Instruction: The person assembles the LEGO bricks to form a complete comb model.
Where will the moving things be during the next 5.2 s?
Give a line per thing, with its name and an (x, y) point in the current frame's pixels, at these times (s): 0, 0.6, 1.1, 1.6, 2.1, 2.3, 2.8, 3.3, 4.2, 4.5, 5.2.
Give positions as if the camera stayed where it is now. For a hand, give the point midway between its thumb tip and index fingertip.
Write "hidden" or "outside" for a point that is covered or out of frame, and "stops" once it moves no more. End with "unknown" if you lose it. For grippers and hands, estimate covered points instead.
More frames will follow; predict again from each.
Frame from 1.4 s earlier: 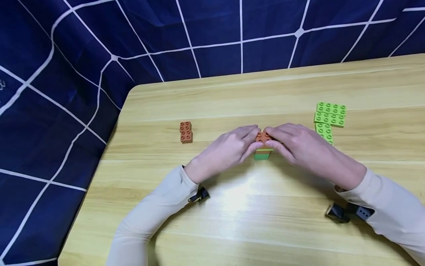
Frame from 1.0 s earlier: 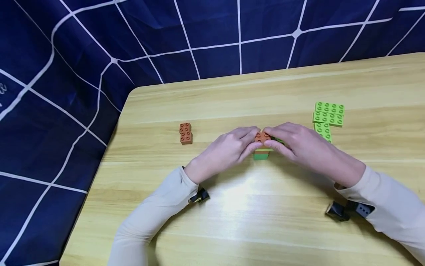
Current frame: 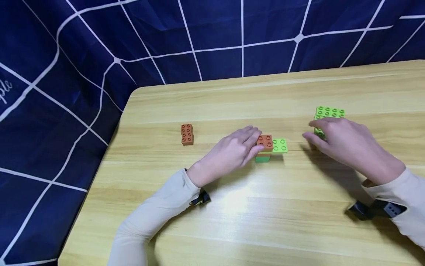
lime green 2x4 plate: (319, 132) (324, 139) (323, 141) (317, 138) (310, 135) (304, 134) (291, 134) (281, 137) (274, 139) stops
right hand: (317, 133) (335, 138) (336, 141) (327, 137) (318, 136) (311, 136) (298, 137) (287, 138) (281, 140) stops

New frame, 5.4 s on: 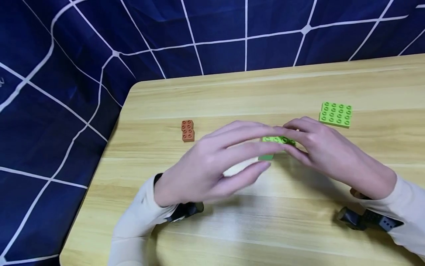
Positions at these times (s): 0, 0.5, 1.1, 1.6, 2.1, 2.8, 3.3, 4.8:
left hand: (283, 156) (272, 129) (268, 125) (271, 123) (275, 128) (275, 129) (275, 131) (199, 124)

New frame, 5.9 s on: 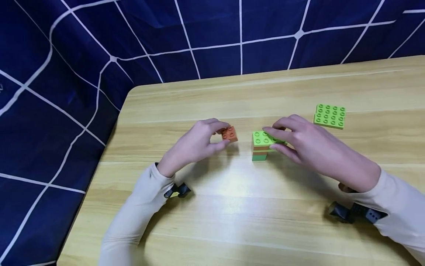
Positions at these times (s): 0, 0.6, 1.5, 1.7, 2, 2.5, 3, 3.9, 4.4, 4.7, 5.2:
brown 2x2 brick: (229, 134) (255, 134) (257, 134) (257, 134) (256, 133) (257, 134) (257, 135) stops
left hand: (235, 133) (261, 134) (265, 132) (265, 132) (264, 130) (261, 132) stops
right hand: (276, 140) (272, 137) (266, 135) (266, 132) (266, 130) (264, 130) (264, 133) (266, 131) (266, 131) (268, 132) (274, 130)

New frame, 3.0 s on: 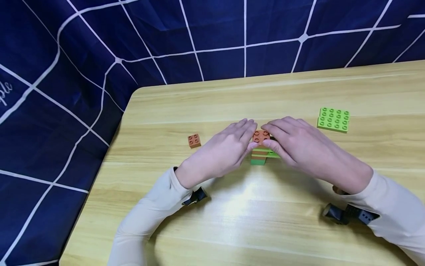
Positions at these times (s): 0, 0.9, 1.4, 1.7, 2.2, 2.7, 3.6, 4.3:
right hand: (268, 135) (270, 134) (270, 134) (272, 134) (278, 132) (333, 127) (344, 135) (343, 132)

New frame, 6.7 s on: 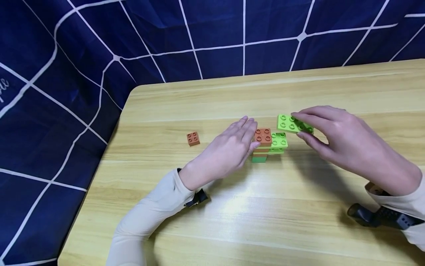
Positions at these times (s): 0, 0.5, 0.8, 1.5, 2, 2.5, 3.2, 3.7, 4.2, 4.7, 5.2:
lime green 2x4 plate: (296, 125) (284, 130) (276, 132) (272, 133) stops
left hand: (264, 134) (265, 134) (261, 135) (258, 125) (267, 126) (266, 128) (267, 131) (267, 131) (270, 129) stops
right hand: (306, 126) (293, 129) (288, 134) (283, 136) (283, 136) (277, 130) stops

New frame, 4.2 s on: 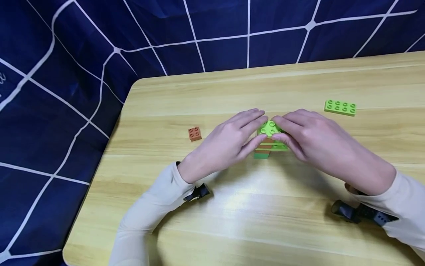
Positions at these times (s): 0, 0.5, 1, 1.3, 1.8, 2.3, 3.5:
left hand: (274, 125) (274, 127) (275, 127) (274, 128) (274, 128) (274, 127) (262, 132)

